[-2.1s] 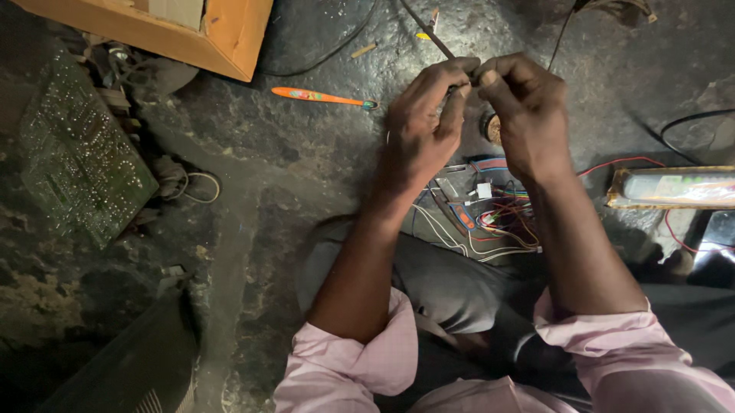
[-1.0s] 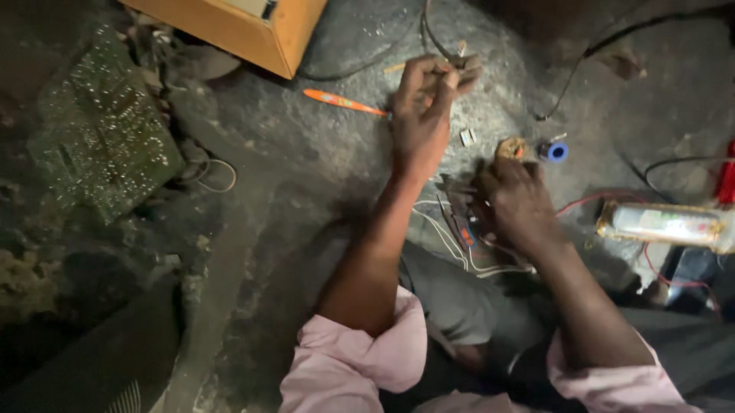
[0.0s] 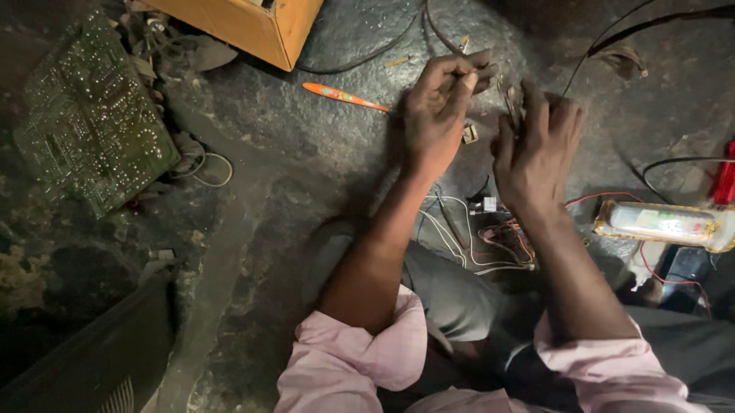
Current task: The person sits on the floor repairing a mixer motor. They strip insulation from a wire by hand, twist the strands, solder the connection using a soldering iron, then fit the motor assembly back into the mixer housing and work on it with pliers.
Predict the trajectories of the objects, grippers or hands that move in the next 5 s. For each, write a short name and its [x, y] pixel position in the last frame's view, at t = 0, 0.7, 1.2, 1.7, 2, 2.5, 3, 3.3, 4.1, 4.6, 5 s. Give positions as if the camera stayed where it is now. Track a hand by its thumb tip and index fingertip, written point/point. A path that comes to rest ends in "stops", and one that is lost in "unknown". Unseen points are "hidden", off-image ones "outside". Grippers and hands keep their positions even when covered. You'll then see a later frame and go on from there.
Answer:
black cable: [439, 33] [442, 42] [436, 43] [433, 38] [436, 36] [434, 40] [439, 35] [442, 38] [451, 42] stops
wire stripper with blue and orange handles: [514, 115] [494, 101] [485, 110] [488, 149] [493, 156] [541, 115] [569, 107] [546, 82] [574, 81] [580, 79] [499, 120]
left hand: [470, 77]/[471, 68] [471, 82]/[471, 73] [456, 76]/[456, 69] [456, 72]/[463, 64] [460, 70]/[470, 65] [476, 74]/[484, 66] [474, 84]/[489, 54] [477, 92]/[492, 62] [491, 93]/[488, 80] [477, 87]/[485, 80] [475, 83]/[484, 79]
right hand: [505, 122]/[526, 86] [492, 114]/[506, 88] [473, 117]/[474, 141] [478, 156]/[474, 156] [478, 160]/[485, 160] [507, 127]/[526, 122] [511, 114]/[530, 104] [486, 92]/[520, 69] [525, 72]/[544, 59] [534, 88]/[541, 78] [476, 142]/[492, 131]

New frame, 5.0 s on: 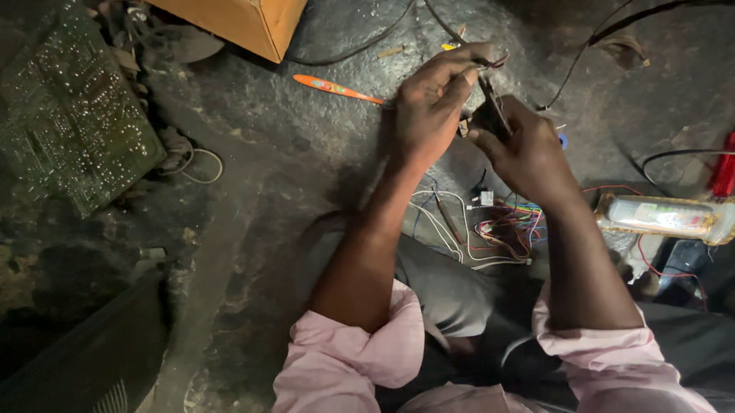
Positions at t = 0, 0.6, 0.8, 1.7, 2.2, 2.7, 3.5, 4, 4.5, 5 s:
black cable: [446, 26] [444, 27] [445, 27] [430, 25] [431, 29] [432, 34] [428, 32] [428, 33] [428, 35] [422, 31]
wire stripper with blue and orange handles: [496, 112] [498, 106] [494, 105] [519, 152] [556, 123] [562, 65] [510, 92] [501, 96] [497, 96] [495, 93]
left hand: [471, 74]/[480, 70] [473, 77]/[481, 72] [468, 75]/[475, 76] [482, 80]/[488, 65] [479, 82]/[483, 69] [478, 82]/[476, 73] [475, 78]/[475, 67] [472, 78]/[475, 66] [473, 78]/[475, 68] [493, 93]/[475, 71]
right hand: [473, 135]/[489, 123] [475, 119]/[483, 122] [469, 115]/[479, 128] [501, 164]/[500, 147] [523, 122]/[537, 113] [500, 80]/[518, 68] [510, 106]/[513, 72] [506, 112]/[509, 85] [502, 108]/[508, 93] [500, 110]/[507, 98]

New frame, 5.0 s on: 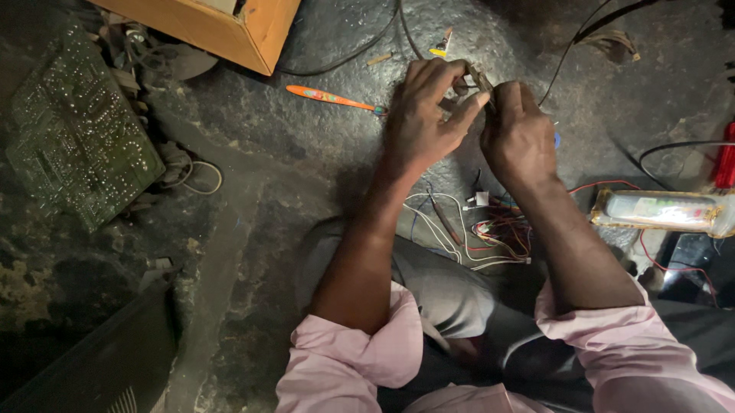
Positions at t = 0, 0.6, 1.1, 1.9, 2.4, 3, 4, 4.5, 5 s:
black cable: [409, 38] [407, 36] [414, 35] [416, 38] [415, 39] [412, 40] [414, 54] [412, 46] [410, 37]
wire stripper with blue and orange handles: [487, 94] [490, 108] [511, 120] [497, 99] [494, 97] [489, 100] [488, 104] [486, 169] [484, 227]
left hand: [482, 95]/[464, 73] [477, 93]/[440, 97] [460, 79]/[465, 69] [466, 81]/[465, 63] [465, 83]/[468, 67] [467, 83]/[465, 67] [484, 100]/[465, 77] unknown
right hand: [492, 110]/[499, 98] [494, 106]/[494, 95] [500, 119]/[498, 116] [503, 114]/[506, 84] [497, 113]/[502, 85] [496, 113]/[502, 101] [491, 122]/[497, 115] [514, 105]/[523, 110] [489, 243]/[495, 211]

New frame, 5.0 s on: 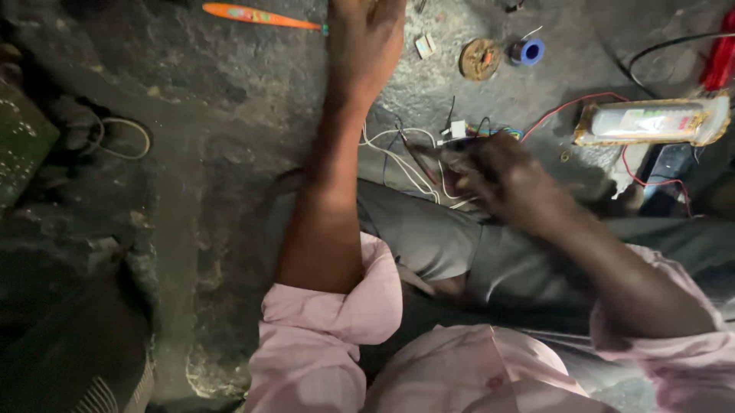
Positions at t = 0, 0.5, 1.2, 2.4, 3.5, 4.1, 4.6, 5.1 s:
round tin of brown flux: [480, 59] [477, 64] outside [474, 6] [459, 33] stops
blue solder spool: [528, 52] hidden hidden hidden [512, 39] [520, 36] stops
left hand: outside outside [429, 2]/outside [419, 6]/outside outside [403, 3]/[399, 3] [403, 2]/[399, 2] [389, 8]/[386, 1]
right hand: [468, 178]/[473, 142] [465, 84]/[483, 38] [448, 16]/outside [457, 38]/outside [496, 70]/[518, 40] [673, 167]/[702, 168] [671, 174]/[684, 171] [621, 170]/[634, 154]

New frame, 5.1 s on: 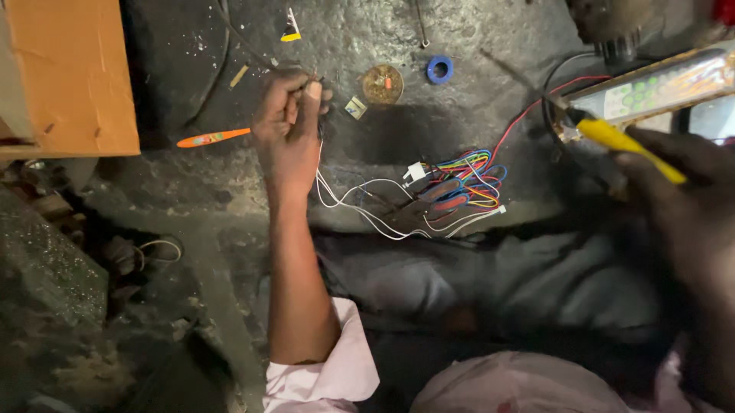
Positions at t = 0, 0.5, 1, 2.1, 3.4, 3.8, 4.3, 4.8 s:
black cable: [245, 46] [244, 42] [248, 44] [250, 47] [274, 47] stops
yellow-handled soldering iron: [586, 124] [566, 128] [561, 124] [564, 121] [512, 98] [504, 103] [501, 103] [497, 106]
left hand: [316, 86]/[313, 80] [313, 94]/[312, 93] [316, 95]/[314, 94] [321, 95]/[318, 91] [350, 79]/[347, 70] [351, 82]/[350, 72] stops
right hand: [621, 162]/[638, 136] [598, 166]/[610, 147] [593, 160]/[601, 138] [595, 159]/[605, 138] [555, 130]/[565, 109] [543, 133]/[558, 116] [547, 137]/[554, 120] [538, 134]/[547, 122]

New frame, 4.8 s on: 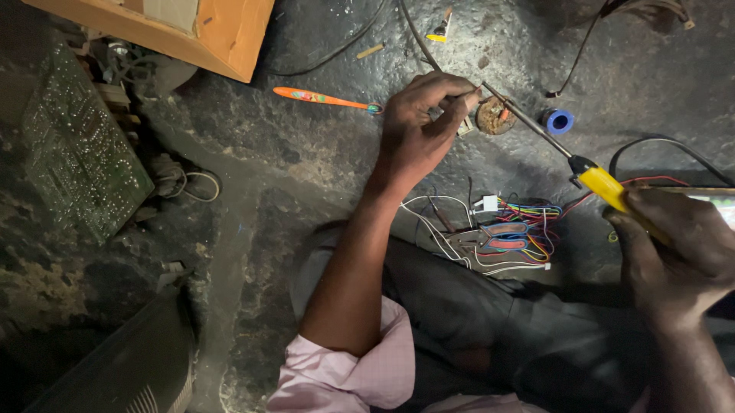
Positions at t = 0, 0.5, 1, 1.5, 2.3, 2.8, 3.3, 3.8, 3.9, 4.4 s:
yellow-handled soldering iron: [587, 173] [583, 174] [581, 175] [580, 177] [574, 179] [577, 178] [660, 173] [662, 190] [659, 191] [656, 197]
left hand: [475, 101]/[475, 94] [469, 98]/[473, 91] [473, 103]/[473, 96] [471, 103]/[470, 95] [469, 102]/[470, 94] [471, 103]/[472, 95] [468, 102]/[468, 90] [458, 106]/[462, 94] [452, 110]/[456, 96] [448, 110]/[451, 99]
right hand: [617, 211]/[633, 203] [605, 215]/[626, 209] [606, 215]/[625, 208] [606, 217]/[623, 208] [599, 222]/[612, 213] [604, 221]/[620, 215] [679, 231]/[691, 215] [695, 224]/[712, 217] [691, 224]/[706, 216] [692, 225]/[703, 214]

